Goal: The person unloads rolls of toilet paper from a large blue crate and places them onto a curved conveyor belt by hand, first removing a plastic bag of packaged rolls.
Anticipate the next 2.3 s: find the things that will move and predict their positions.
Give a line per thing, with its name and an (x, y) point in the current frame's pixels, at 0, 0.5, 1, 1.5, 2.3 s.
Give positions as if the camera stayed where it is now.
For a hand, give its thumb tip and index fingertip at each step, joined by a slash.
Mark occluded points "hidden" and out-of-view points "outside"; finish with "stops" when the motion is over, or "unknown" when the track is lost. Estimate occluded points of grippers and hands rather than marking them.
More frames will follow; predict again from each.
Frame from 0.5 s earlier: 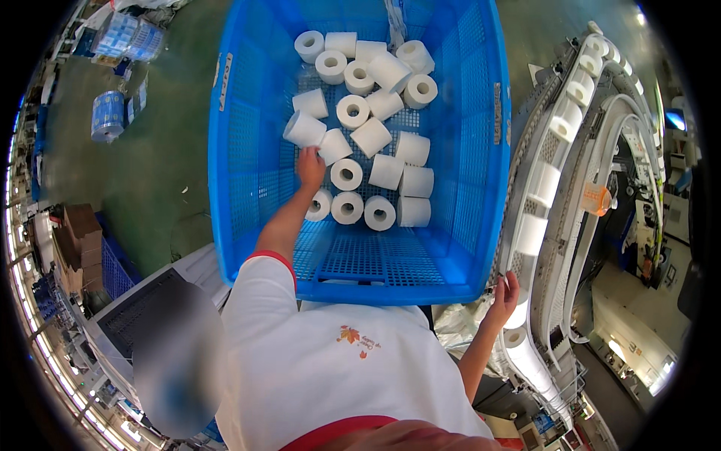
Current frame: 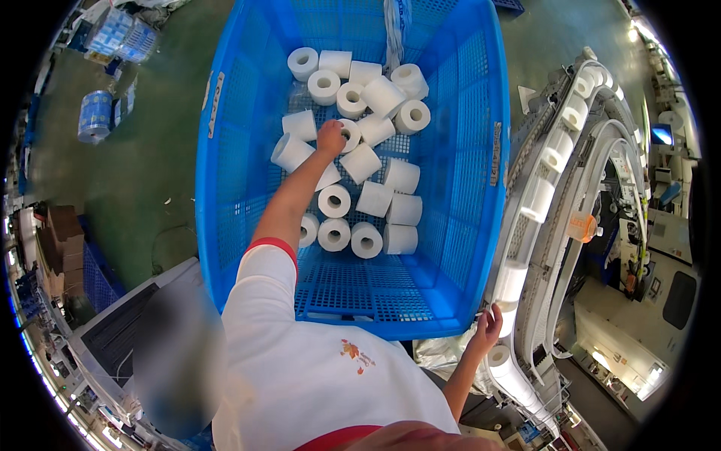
white toilet paper roll: (383, 96) (383, 96) (387, 94) (300, 87) hidden
left hand: (340, 137)/(341, 126) (355, 130)/(359, 118) (379, 123)/(393, 114) (329, 162)/(324, 158) (437, 358)/(441, 355)
right hand: (484, 315)/(495, 305) (480, 328)/(490, 320) (479, 323)/(489, 314) (468, 344)/(480, 337) (408, 331)/(407, 327)

